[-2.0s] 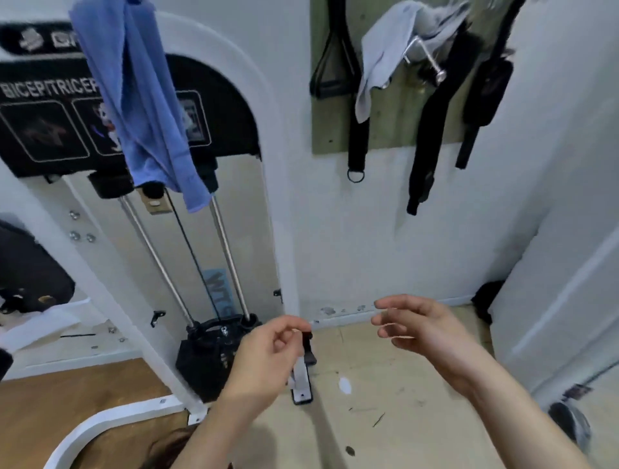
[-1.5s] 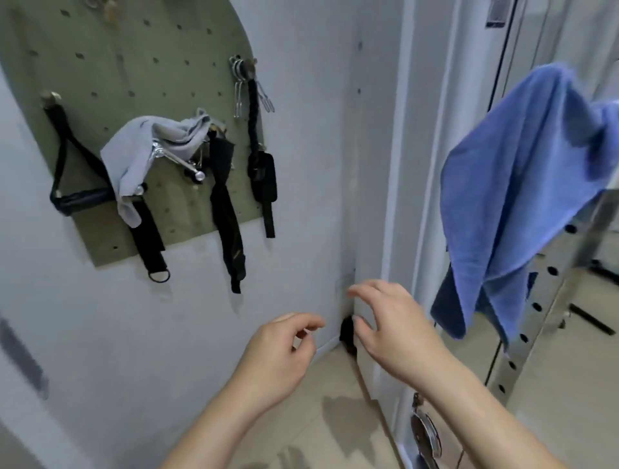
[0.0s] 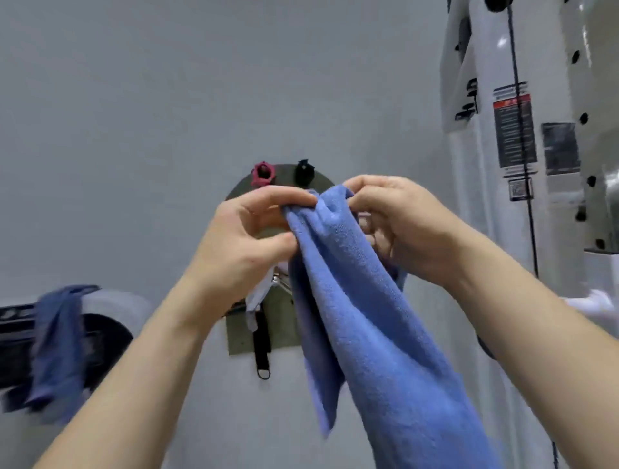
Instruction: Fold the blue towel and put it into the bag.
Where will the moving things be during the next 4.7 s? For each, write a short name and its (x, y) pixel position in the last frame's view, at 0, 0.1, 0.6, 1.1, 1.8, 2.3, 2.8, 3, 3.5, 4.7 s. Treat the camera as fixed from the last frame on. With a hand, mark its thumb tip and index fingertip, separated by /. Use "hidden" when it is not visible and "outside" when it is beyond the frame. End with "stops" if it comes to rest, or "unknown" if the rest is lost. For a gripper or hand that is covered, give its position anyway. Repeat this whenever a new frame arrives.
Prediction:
blue towel: (372, 334) (297, 398) hidden hidden hidden hidden hidden hidden hidden hidden
left hand: (298, 237)/(320, 211) (264, 280)/(266, 286) unknown
right hand: (343, 210)/(337, 202) (287, 260)/(292, 254) unknown

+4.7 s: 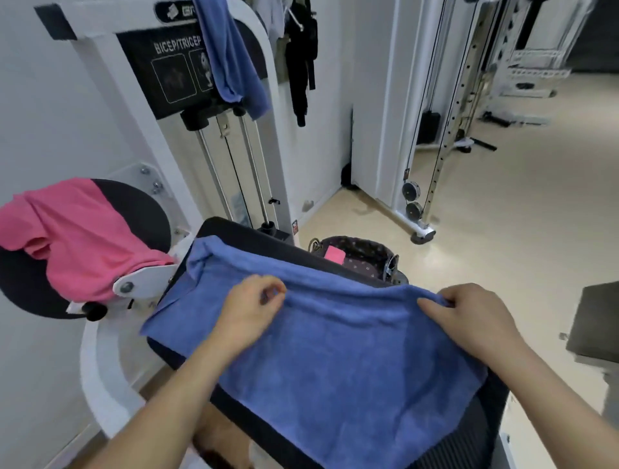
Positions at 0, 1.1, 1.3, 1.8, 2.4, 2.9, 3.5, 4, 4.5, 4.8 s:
blue towel: (329, 348) (333, 368) (328, 360) (332, 368) (319, 368) (284, 339) (277, 311) (276, 320) (282, 325) (286, 328)
left hand: (279, 296)/(285, 296) outside outside outside/(449, 466) (234, 318)/(243, 309) (199, 256)/(199, 261) (190, 235)/(191, 223) (153, 314)/(148, 311) (142, 316)/(142, 309) (277, 390)/(275, 353)
right hand: (428, 300)/(458, 317) (440, 327)/(467, 329) (455, 313)/(463, 315) (494, 325)/(471, 301) (332, 276)/(324, 284) (281, 264)/(285, 264) (298, 234)/(293, 228) (218, 274)/(220, 250) (221, 276)/(210, 253) (326, 344)/(311, 312)

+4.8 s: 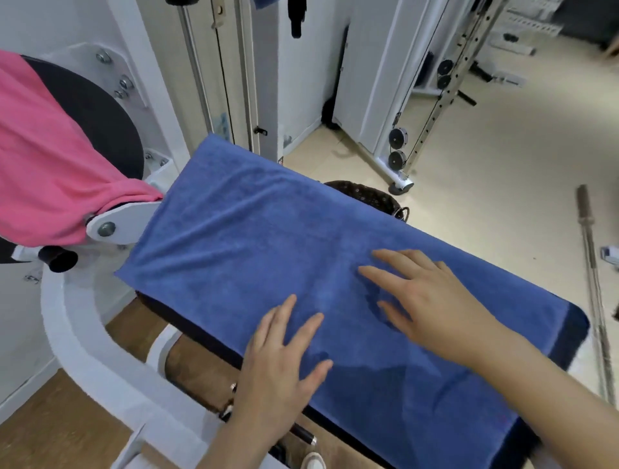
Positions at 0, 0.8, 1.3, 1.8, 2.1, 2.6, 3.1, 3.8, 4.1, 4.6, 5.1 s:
blue towel: (334, 290) (362, 307) (387, 333) (351, 315) (292, 282) (255, 255) (259, 250) (190, 253) (192, 268) (324, 357) (328, 308)
left hand: (327, 359)/(317, 317) outside (458, 468)/outside (331, 403)/(340, 400) (199, 323)/(207, 322) (124, 277)/(129, 272) (133, 273)/(131, 270) outside outside (187, 158)/(212, 140) (261, 182)/(268, 174)
right hand: (384, 310)/(366, 273) (543, 356)/(532, 348) (578, 325)/(563, 334) (466, 223)/(451, 229) (340, 163)/(335, 164) (224, 124)/(220, 128) (219, 145)/(216, 143) (254, 103)/(243, 99) (398, 173)/(391, 160) (494, 304)/(499, 301) (447, 246)/(440, 249)

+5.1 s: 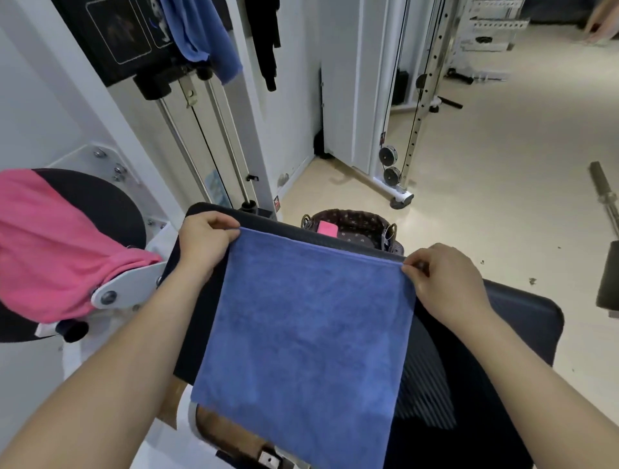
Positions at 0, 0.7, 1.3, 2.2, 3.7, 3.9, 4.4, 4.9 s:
blue towel: (309, 338) (304, 322) (310, 313) (307, 320) (309, 294) (311, 292) (313, 291) (313, 285)
left hand: (236, 232)/(239, 225) (246, 212)/(249, 204) (199, 365)/(196, 355) (183, 368)/(195, 362) (234, 233)/(239, 228) (237, 230)/(241, 226) (237, 233)/(223, 225) (220, 294)/(220, 292)
right hand: (408, 262)/(404, 266) (412, 246)/(407, 246) outside/(346, 458) outside (398, 269)/(394, 273) (396, 266)/(394, 269) (392, 273)/(404, 244) (393, 375)/(368, 348)

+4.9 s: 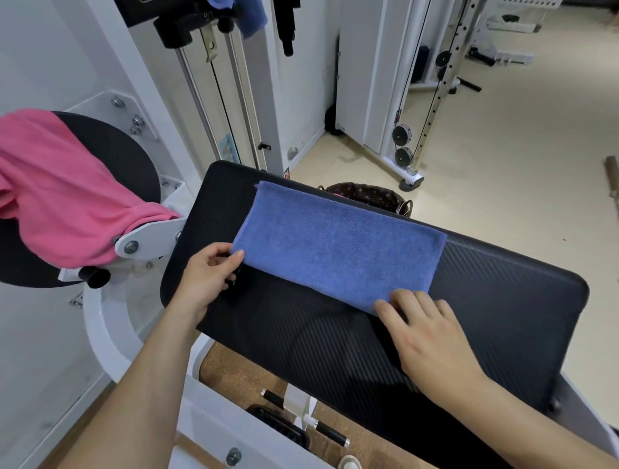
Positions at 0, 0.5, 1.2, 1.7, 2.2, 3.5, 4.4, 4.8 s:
blue towel: (339, 247) (338, 255) (338, 256) (342, 265) (285, 192) (322, 287) (330, 283) (327, 285)
left hand: (243, 250)/(243, 249) (243, 259)/(236, 255) (312, 221)/(316, 195) (285, 220)/(285, 216) (230, 316)/(242, 255) (362, 338)/(351, 325) (257, 352)/(261, 337) (252, 361)/(235, 349)
right hand: (415, 335)/(390, 309) (397, 330)/(385, 303) (417, 241)/(412, 217) (422, 241)/(419, 238) (366, 127)/(344, 129) (380, 292)/(376, 295) (302, 318)/(295, 292) (288, 334)/(279, 290)

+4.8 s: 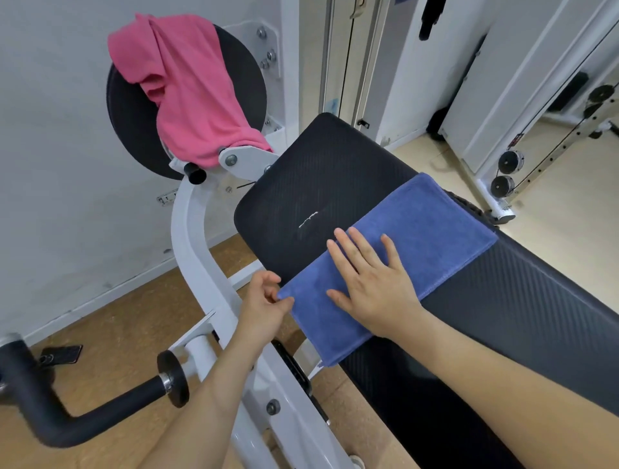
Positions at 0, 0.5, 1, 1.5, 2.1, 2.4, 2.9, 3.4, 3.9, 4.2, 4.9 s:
blue towel: (387, 261) (389, 257) (397, 252) (383, 269) (370, 266) (373, 260) (371, 263) (377, 261) (379, 257) stops
left hand: (290, 298)/(281, 281) (295, 296)/(291, 291) (305, 291)/(310, 258) (301, 337)/(312, 335) (343, 232)/(348, 229) (359, 212)/(365, 209) (356, 216)/(373, 212) (363, 213)/(367, 202) (399, 298)/(404, 238) (368, 292)/(373, 228) (343, 301)/(362, 270)
right hand: (332, 289)/(339, 248) (304, 349)/(323, 329) (325, 317)/(328, 311) (345, 345)/(332, 339) (397, 243)/(391, 247) (415, 221)/(412, 226) (419, 243)/(416, 239) (424, 239)/(425, 241) (400, 265)/(396, 238) (424, 248)/(424, 226) (395, 267)/(405, 241)

